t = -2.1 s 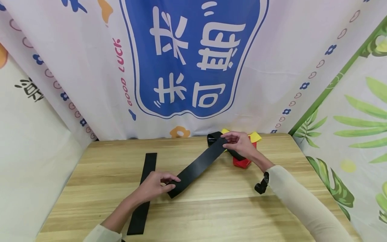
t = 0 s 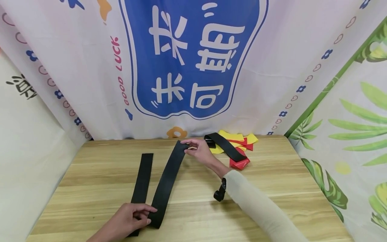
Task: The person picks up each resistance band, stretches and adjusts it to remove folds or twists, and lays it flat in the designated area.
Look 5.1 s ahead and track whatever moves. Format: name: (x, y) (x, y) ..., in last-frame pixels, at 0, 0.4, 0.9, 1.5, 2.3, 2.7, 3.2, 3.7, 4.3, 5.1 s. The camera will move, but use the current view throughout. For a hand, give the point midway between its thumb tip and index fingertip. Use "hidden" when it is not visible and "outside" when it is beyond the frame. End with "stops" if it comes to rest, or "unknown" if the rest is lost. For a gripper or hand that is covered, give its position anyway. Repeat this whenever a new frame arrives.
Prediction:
plain black resistance band: (167, 180) (168, 183) (167, 185) (164, 187) (163, 189) stops
left hand: (149, 217) (147, 221) (146, 223) (145, 224) (147, 227) (147, 228) (147, 229) (147, 218) (151, 203) (158, 185)
right hand: (177, 147) (172, 149) (167, 152) (163, 153) (161, 154) (160, 154) (160, 155) (162, 155) (169, 156) (189, 157)

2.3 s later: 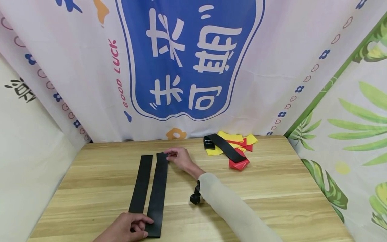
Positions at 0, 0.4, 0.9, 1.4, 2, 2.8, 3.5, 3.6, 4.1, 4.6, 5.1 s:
left hand: (146, 229) (146, 231) (146, 231) (147, 220) (150, 205) (157, 187) (164, 170) (166, 169) (177, 159) (185, 155) (193, 151)
right hand: (160, 155) (159, 156) (160, 156) (161, 156) (168, 158) (189, 159) (209, 153) (211, 153) (226, 151) (231, 154) (232, 155)

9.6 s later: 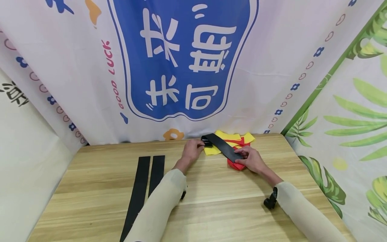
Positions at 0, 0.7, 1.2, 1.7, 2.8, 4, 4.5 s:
black resistance band with white print: (222, 145) (221, 146) (222, 147) (221, 148) (221, 151) (220, 155) (220, 151)
left hand: (199, 146) (198, 148) (197, 150) (196, 151) (195, 158) (192, 158) (190, 161)
right hand: (229, 156) (231, 156) (233, 153) (233, 152) (232, 149) (234, 145) (235, 138)

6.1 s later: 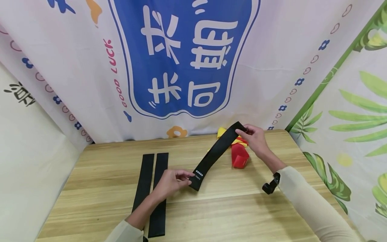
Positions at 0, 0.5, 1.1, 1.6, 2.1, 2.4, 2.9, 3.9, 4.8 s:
black resistance band with white print: (216, 151) (209, 159) (201, 167) (195, 174) (187, 179) (182, 182) (179, 184) (177, 189) (177, 188)
left hand: (187, 179) (182, 189) (179, 200) (173, 209) (169, 215) (169, 219) (167, 221) (167, 225) (167, 226)
right hand: (231, 131) (222, 133) (212, 136) (202, 140) (193, 144) (187, 145) (180, 148) (174, 152) (173, 153)

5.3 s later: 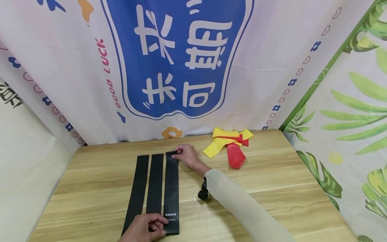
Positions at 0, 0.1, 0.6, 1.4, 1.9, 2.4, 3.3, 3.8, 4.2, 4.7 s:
left hand: (163, 229) (163, 229) (162, 228) (169, 211) (174, 200) (180, 188) (199, 172) (211, 165) (222, 163) (231, 163)
right hand: (167, 154) (167, 154) (168, 153) (171, 153) (184, 150) (197, 148) (223, 142) (232, 142) (235, 145) (235, 148)

